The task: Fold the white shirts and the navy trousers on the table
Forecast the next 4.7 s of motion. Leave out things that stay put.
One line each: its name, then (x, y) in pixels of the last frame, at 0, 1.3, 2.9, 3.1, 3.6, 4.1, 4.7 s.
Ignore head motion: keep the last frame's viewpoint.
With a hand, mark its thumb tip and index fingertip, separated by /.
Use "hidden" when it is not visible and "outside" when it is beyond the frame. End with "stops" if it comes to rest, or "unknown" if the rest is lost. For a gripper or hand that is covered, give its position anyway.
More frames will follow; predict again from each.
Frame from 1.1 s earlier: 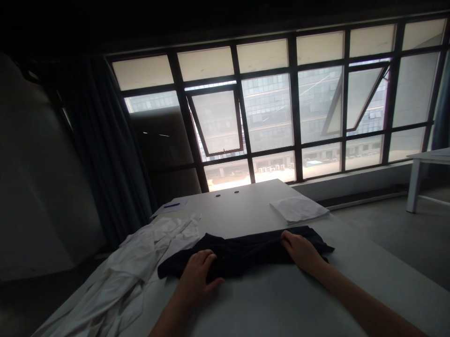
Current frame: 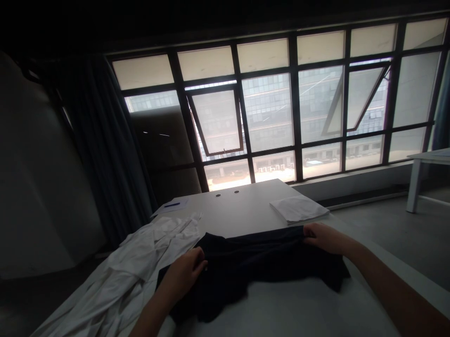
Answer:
navy garment: (250, 262) (256, 270) (262, 278) stops
left hand: (205, 263)/(203, 263) (213, 326)/(220, 273) (226, 319)/(227, 265) (228, 316)/(227, 264) (231, 299)/(228, 265) (231, 302)/(228, 265) (230, 305)/(227, 266)
right hand: (306, 240)/(308, 240) (318, 224)/(325, 241) unknown

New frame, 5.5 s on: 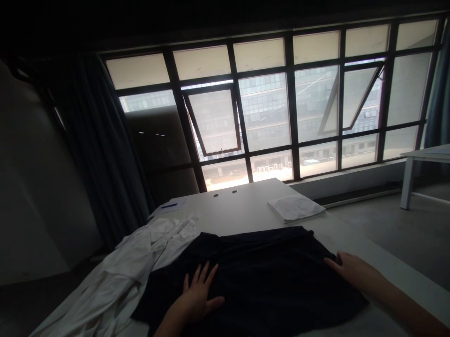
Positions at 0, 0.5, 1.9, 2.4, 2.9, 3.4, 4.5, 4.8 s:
left hand: (221, 301)/(216, 266) (221, 302)/(216, 266) (220, 304)/(216, 266) (215, 330)/(216, 275) (232, 287)/(233, 274) (232, 287)/(233, 275) unknown
right hand: (324, 256)/(335, 265) (330, 267)/(333, 266) (309, 275)/(300, 256) (317, 264)/(325, 273) (326, 254)/(328, 255) (329, 256)/(334, 260) (326, 245)/(326, 247) (324, 244)/(323, 244)

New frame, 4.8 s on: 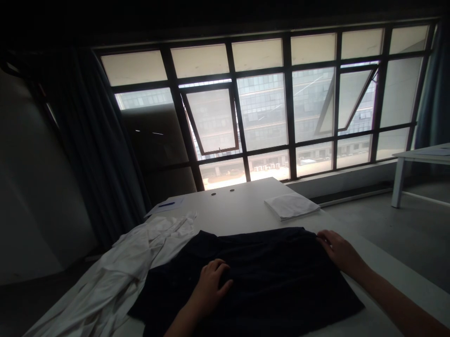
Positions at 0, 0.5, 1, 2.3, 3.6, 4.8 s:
navy garment: (251, 280) (251, 280) (251, 280) (250, 278) (251, 293) (247, 283)
left hand: (231, 282)/(231, 271) (231, 282)/(231, 270) (231, 282)/(231, 271) (233, 276)/(226, 256) unknown
right hand: (319, 240)/(318, 240) (320, 239)/(320, 240) (318, 245)/(319, 247) (291, 258)/(289, 243) (319, 283)/(315, 278) (285, 242)/(283, 235)

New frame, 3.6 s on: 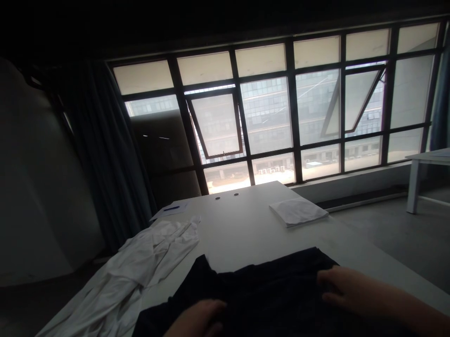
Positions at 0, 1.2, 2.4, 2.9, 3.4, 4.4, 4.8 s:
navy garment: (257, 304) (252, 293) (250, 290) (247, 293) (248, 292) (248, 286) (248, 287)
right hand: (330, 297)/(325, 292) (292, 250)/(290, 242) (289, 249)/(292, 235) stops

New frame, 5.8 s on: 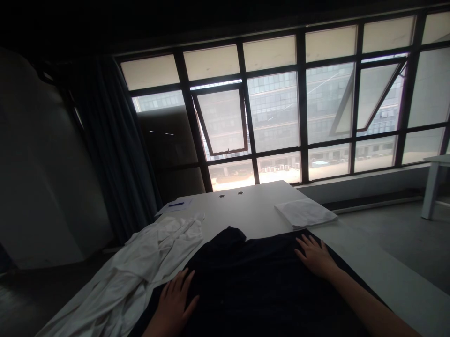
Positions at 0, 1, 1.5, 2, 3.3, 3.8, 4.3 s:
navy garment: (252, 286) (255, 288) (255, 289) (258, 290) (260, 288) stops
left hand: (196, 296)/(194, 273) (253, 262)/(249, 246) (216, 263)/(207, 250) (251, 305)/(248, 275) (232, 308)/(232, 279) outside/(205, 303) outside/(196, 304)
right hand: (297, 252)/(297, 240) (250, 257)/(249, 244) (294, 248)/(298, 235) (264, 291)/(263, 267) (294, 282)/(293, 262) (315, 314)/(304, 281) (332, 312)/(324, 279)

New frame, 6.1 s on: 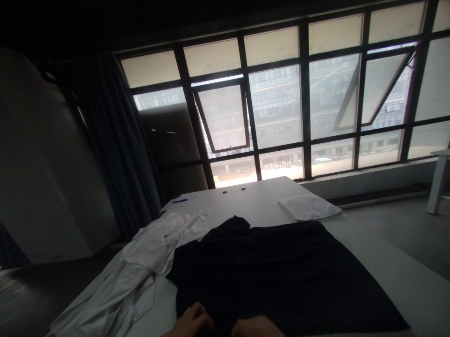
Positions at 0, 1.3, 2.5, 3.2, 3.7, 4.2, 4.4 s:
navy garment: (267, 278) (268, 280) (265, 284) (266, 282) (265, 283) (260, 286) (260, 285)
left hand: outside/(213, 331) outside/(229, 329) outside/(208, 296) (218, 319)/(218, 283) (214, 335)/(217, 297) unknown
right hand: outside outside/(247, 326) outside/(246, 332) (285, 287)/(275, 258) (333, 297)/(318, 268) (346, 316)/(327, 278) (299, 280)/(289, 262)

